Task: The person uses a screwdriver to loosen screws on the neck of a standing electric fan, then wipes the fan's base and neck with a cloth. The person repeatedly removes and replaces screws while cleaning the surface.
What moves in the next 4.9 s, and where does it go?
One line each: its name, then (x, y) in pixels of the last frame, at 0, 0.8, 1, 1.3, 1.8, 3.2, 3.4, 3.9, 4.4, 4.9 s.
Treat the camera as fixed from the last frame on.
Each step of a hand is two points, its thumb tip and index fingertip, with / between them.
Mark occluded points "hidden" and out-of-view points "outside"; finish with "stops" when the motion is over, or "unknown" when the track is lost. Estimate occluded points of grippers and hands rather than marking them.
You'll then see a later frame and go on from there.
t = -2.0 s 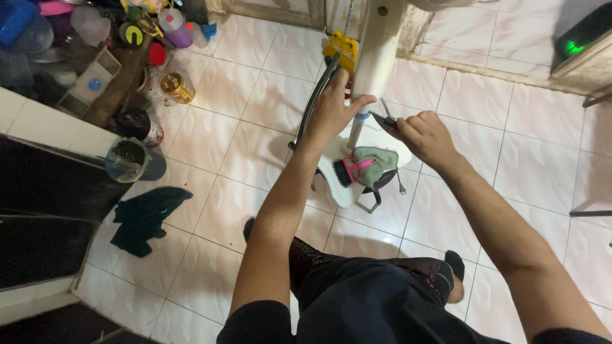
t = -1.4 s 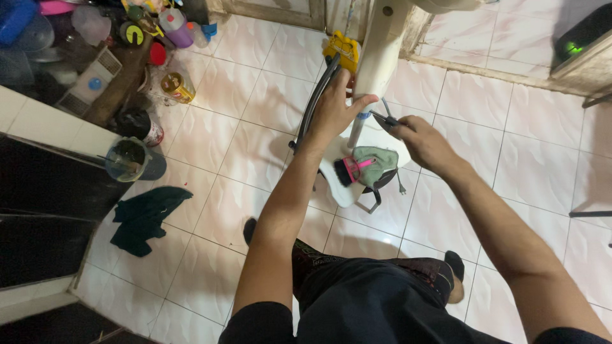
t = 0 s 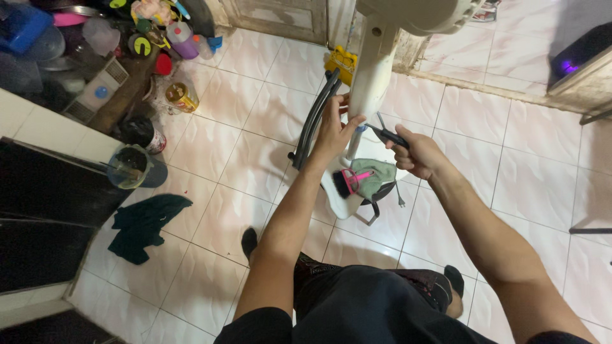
black-handled screwdriver: (387, 135) (390, 134) (391, 136) (391, 136) (392, 136) (391, 137) (390, 138) (388, 143) stops
left hand: (365, 117)/(350, 96) (366, 116)/(350, 96) (366, 116)/(350, 94) (367, 118)/(351, 96) (368, 119)/(353, 98) (355, 129)/(344, 123) (358, 137)/(362, 144) (357, 137)/(366, 136) stops
right hand: (393, 128)/(387, 142) (389, 142)/(396, 136) (397, 130)/(392, 147) (393, 141)/(397, 138) (397, 140)/(400, 137) (395, 142)/(397, 137) (392, 139)/(389, 143) (387, 147)/(390, 148) (387, 151)/(390, 148) (381, 153)/(387, 146)

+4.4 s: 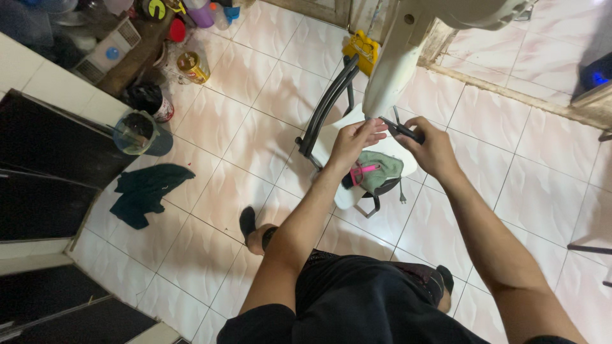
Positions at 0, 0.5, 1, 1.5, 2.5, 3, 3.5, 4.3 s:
black-handled screwdriver: (403, 130) (401, 132) (398, 133) (399, 131) (394, 128) (395, 132) (397, 138) (453, 193)
small metal screw: hidden hidden hidden hidden hidden hidden (373, 122) (450, 167)
left hand: (371, 121)/(381, 122) (368, 120)/(378, 122) (365, 117)/(376, 120) (368, 119)/(378, 124) (367, 122)/(376, 122) (367, 123)/(376, 124) (366, 123)/(376, 124) (450, 145)/(461, 152)
right hand: (403, 136)/(406, 133) (397, 138)/(404, 131) (394, 140)/(402, 135) (396, 136)/(400, 133) (391, 135)/(399, 130) (392, 139)/(400, 136) (391, 144)/(398, 143) (447, 197)/(453, 195)

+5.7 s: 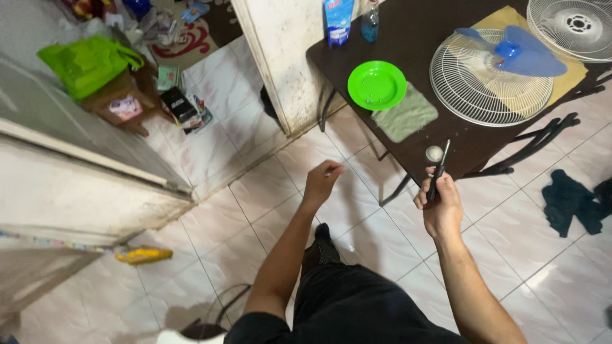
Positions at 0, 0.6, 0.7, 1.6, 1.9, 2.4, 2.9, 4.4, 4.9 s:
black-handled screwdriver: (439, 171) (428, 132) (432, 129) (368, 127) (335, 169) (280, 295) outside outside outside
left hand: (342, 169)/(341, 169) (356, 112)/(352, 110) (357, 113)/(352, 111) (371, 153)/(393, 150) (344, 192)/(363, 183) (248, 330)/(264, 325) outside outside outside
right hand: (444, 177)/(431, 171) (430, 137)/(422, 133) (432, 136)/(424, 131) (377, 127)/(364, 127) (342, 171)/(330, 174) (288, 297)/(278, 300) outside outside outside

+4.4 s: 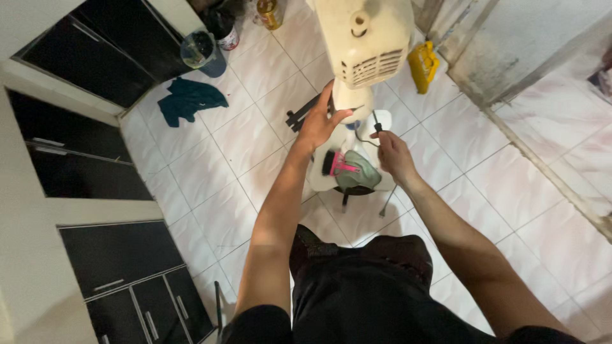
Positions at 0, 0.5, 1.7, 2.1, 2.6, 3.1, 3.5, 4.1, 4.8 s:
black-handled screwdriver: (378, 126) (377, 131) (374, 137) (368, 132) (372, 139) stops
left hand: (351, 115)/(335, 81) (346, 115)/(340, 78) (336, 121)/(332, 89) stops
right hand: (386, 133)/(376, 137) (382, 127)/(370, 138) (373, 136)/(371, 143) (367, 138)/(372, 138) (367, 141)/(371, 140) (363, 146)/(371, 136) (364, 147)/(370, 139) (367, 147)/(373, 143) (373, 147)/(372, 147)

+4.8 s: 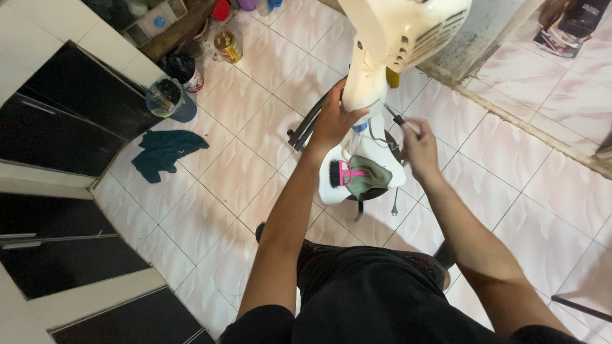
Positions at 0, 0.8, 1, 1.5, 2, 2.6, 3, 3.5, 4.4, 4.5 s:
left hand: (367, 111)/(348, 78) (366, 110)/(348, 77) (367, 111)/(349, 79) (365, 110)/(348, 79) (367, 110)/(348, 79) (366, 107)/(347, 77) (365, 106)/(341, 80) (382, 126)/(383, 119) (375, 114)/(381, 111) (374, 113)/(380, 111)
right hand: (406, 126)/(403, 127) (398, 129)/(396, 124) (403, 128)/(408, 113) (404, 126)/(408, 116) (406, 125)/(405, 119) (406, 122)/(404, 117) (404, 117)/(399, 125) (401, 117)/(395, 133) (391, 127)/(393, 126) (393, 127)/(395, 125)

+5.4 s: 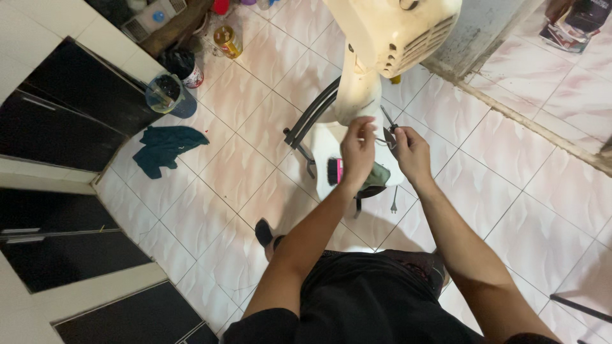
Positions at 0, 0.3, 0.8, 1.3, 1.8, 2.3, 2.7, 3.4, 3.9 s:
left hand: (372, 127)/(372, 119) (364, 114)/(333, 86) (365, 117)/(339, 88) (368, 118)/(342, 87) (382, 140)/(373, 123) (375, 109)/(383, 103) (376, 108)/(385, 104) (366, 107)/(343, 79) (365, 109)/(344, 82)
right hand: (398, 130)/(393, 134) (396, 129)/(392, 132) (401, 121)/(390, 134) (399, 122)/(392, 136) (399, 120)/(391, 134) (390, 122)/(395, 124) (393, 124)/(398, 126) (393, 122)/(387, 129) (396, 117)/(387, 128)

